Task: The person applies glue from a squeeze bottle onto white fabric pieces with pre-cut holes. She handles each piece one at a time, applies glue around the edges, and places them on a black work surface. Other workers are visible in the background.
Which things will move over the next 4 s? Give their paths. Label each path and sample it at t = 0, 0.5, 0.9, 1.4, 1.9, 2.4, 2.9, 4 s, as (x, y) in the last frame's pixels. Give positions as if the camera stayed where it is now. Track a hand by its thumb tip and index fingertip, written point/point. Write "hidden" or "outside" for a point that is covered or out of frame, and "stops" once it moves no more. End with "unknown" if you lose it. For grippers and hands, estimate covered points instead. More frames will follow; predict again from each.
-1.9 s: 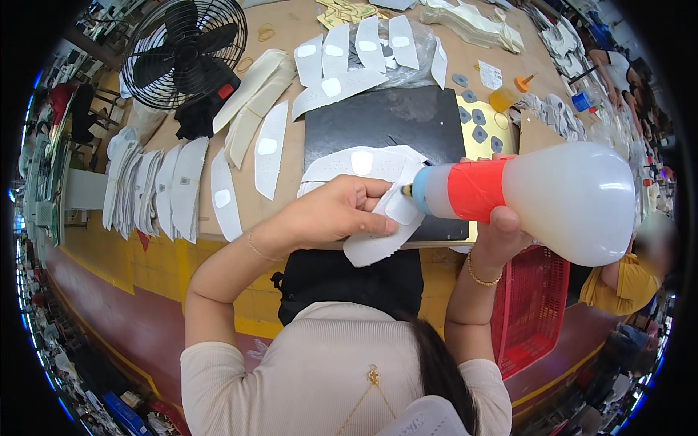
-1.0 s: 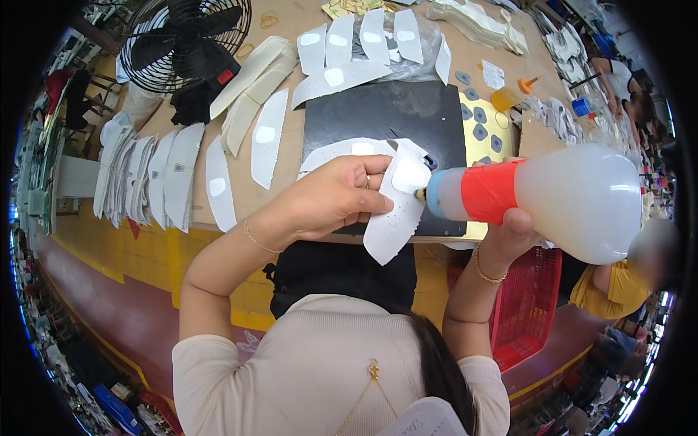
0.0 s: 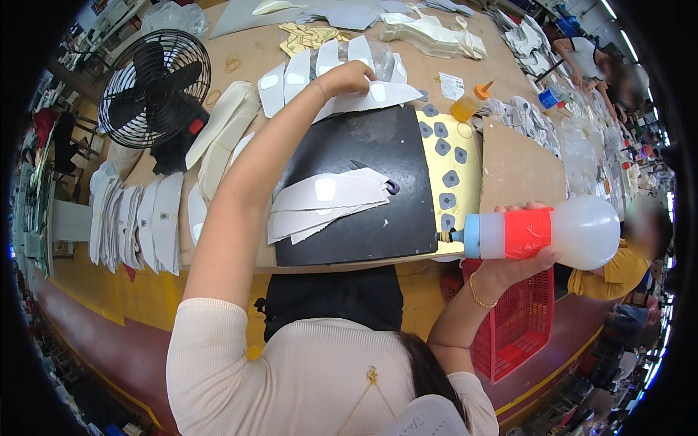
glue squeeze bottle with red tape: (540, 233) (508, 219) (493, 225) (475, 221) (481, 202) (491, 204) (502, 205) (555, 243)
white fabric piece with patch: (327, 190) (327, 190) (346, 191) (341, 239) (347, 240) (347, 235) (353, 236) (350, 124)
left hand: (365, 94)/(377, 82) (326, 190)/(319, 169) (335, 213)/(327, 196) (349, 243)/(364, 211) (358, 247)/(377, 205) (358, 237)/(376, 199) (360, 238)/(377, 199) (331, 128)/(335, 108)
right hand: (558, 256)/(536, 201) (526, 242)/(499, 187) (498, 252)/(491, 184) (442, 249)/(464, 169) (432, 223)/(476, 163) (423, 215)/(491, 167) (460, 223)/(503, 174) (574, 286)/(561, 212)

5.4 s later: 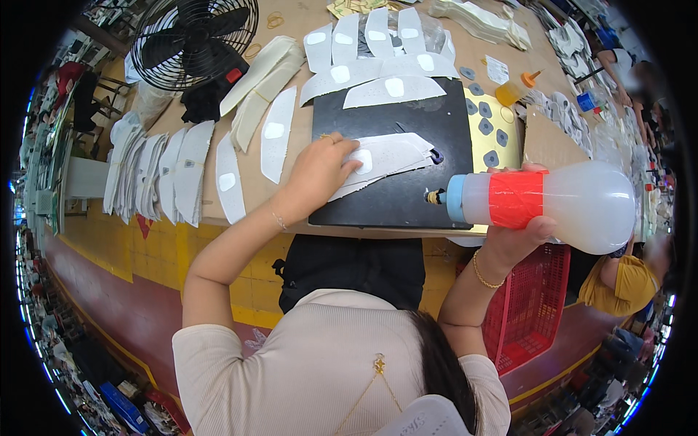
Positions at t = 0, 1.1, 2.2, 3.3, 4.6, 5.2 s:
glue squeeze bottle with red tape: (542, 203) (535, 200) (533, 183) (572, 197) (558, 208) (544, 201)
white fabric piece with patch: (365, 159) (373, 191) (400, 208) (395, 148) (329, 41) (329, 41)
white fabric piece with patch: hidden (366, 156) (366, 156) (366, 156) (366, 156) (377, 170)
left hand: (360, 167)/(353, 146) (370, 202)/(376, 180) (404, 214)/(426, 186) (389, 136)/(401, 108) (365, 157)/(356, 136) (374, 178)/(368, 169)
right hand: (553, 230)/(540, 160) (540, 226)/(528, 159) (474, 205)/(495, 150) (592, 237)/(567, 163) (573, 237)/(542, 179) (552, 226)/(538, 165)

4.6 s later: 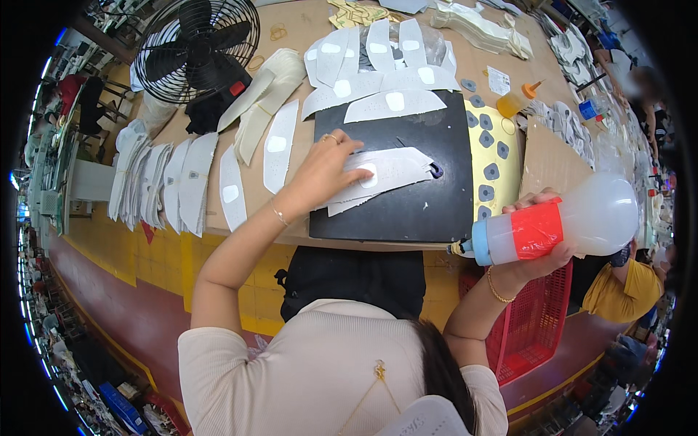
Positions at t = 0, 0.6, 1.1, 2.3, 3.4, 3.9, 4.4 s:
glue squeeze bottle with red tape: (556, 223) (541, 217) (534, 208) (543, 199) (551, 214) (559, 224) (544, 224)
white fabric piece with patch: (371, 174) (375, 188) (389, 237) (404, 215) (401, 75) (370, 39) (364, 48)
left hand: (366, 171)/(358, 150) (374, 193)/(369, 183) (403, 235)/(413, 209) (403, 221)/(415, 181) (400, 74)/(396, 51) (364, 47)/(350, 32) (355, 187)/(349, 161)
right hand: (570, 253)/(541, 194) (548, 243)/(537, 180) (506, 225)/(546, 179) (506, 208)/(544, 169) (565, 238)/(540, 193) (564, 248)/(547, 201) (553, 250)/(530, 195)

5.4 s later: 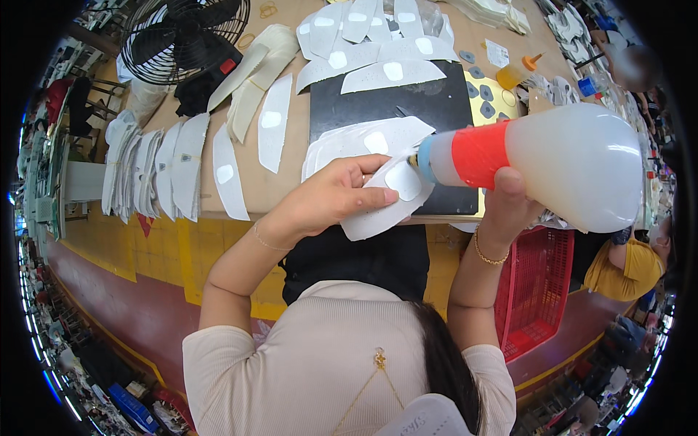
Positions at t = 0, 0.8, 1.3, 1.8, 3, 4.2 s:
glue squeeze bottle with red tape: (531, 161) (531, 164) (548, 175) (557, 184) (569, 200) (539, 180)
white fabric piece with patch: (393, 196) (396, 199) (400, 191) (414, 181) (391, 18) (391, 18)
white fabric piece with patch: (374, 142) (374, 142) (374, 142) (374, 142) (374, 142) (391, 197)
left hand: (401, 197)/(410, 169) (408, 200)/(425, 165) (407, 197)/(415, 154) (418, 188)/(421, 148) (386, 33)/(374, 25) (403, 193)/(413, 172)
right hand: (487, 172)/(514, 134) (478, 179)/(494, 131) (510, 189)/(547, 136) (483, 214)/(518, 138) (570, 219)/(561, 168) (499, 191)/(535, 145)

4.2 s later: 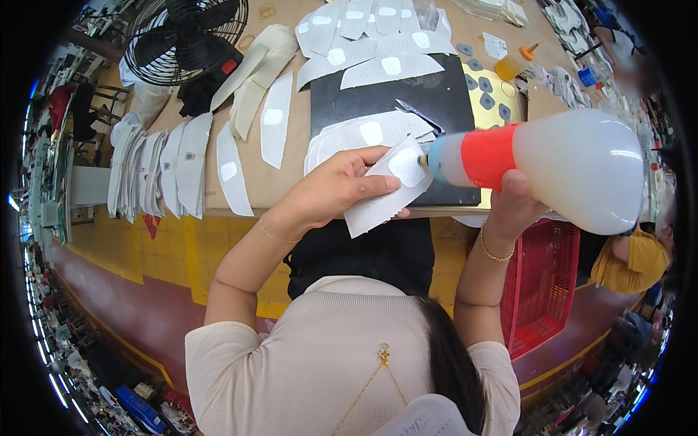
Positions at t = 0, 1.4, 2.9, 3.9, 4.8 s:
glue squeeze bottle with red tape: (537, 163) (544, 149) (574, 197) (551, 175) (537, 164)
white fabric piece with patch: (389, 185) (399, 179) (451, 69) (437, 73) (437, 73)
white fabric piece with patch: (369, 132) (369, 132) (369, 132) (381, 137) (392, 184)
left hand: (401, 182)/(412, 161) (406, 176)/(415, 148) (424, 75)/(427, 60) (364, 146)/(360, 129) (401, 188)/(407, 159)
right hand: (496, 175)/(532, 130) (508, 159)/(528, 117) (585, 219)/(563, 170) (564, 193)/(537, 144) (507, 181)/(530, 127)

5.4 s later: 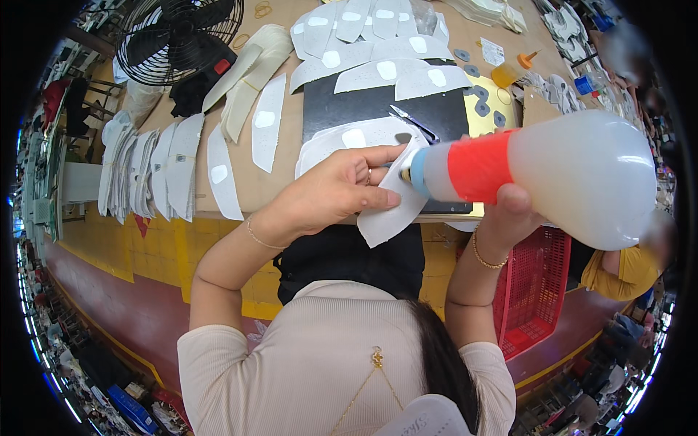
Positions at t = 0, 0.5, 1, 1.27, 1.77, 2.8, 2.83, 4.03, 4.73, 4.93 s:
glue squeeze bottle with red tape: (532, 172) (542, 187) (567, 205) (583, 212) (590, 234) (535, 203) (534, 203) (534, 185) (542, 204) (567, 203)
white fabric piece with patch: (395, 194) (397, 190) (405, 187) (429, 195) (434, 110) stops
white fabric piece with patch: (354, 138) (354, 138) (354, 138) (354, 138) (354, 138) (380, 195) (377, 199) (395, 200) (402, 202) (398, 186)
left hand: (400, 202)/(413, 155) (396, 197)/(404, 150) (398, 200)/(410, 150) (413, 204)/(442, 165) (420, 101)/(433, 87) (381, 183)/(385, 168) (383, 185)/(388, 169) (398, 205)/(414, 166) (396, 209)/(418, 166) (383, 195)/(418, 154)
right hand: (493, 183)/(513, 137) (511, 198)/(525, 143) (558, 226)/(561, 157) (586, 221)/(592, 181) (595, 249)/(593, 204) (528, 225)/(535, 158) (524, 225)/(532, 157) (490, 198)/(511, 148) (513, 212)/(535, 155) (559, 222)/(567, 166)

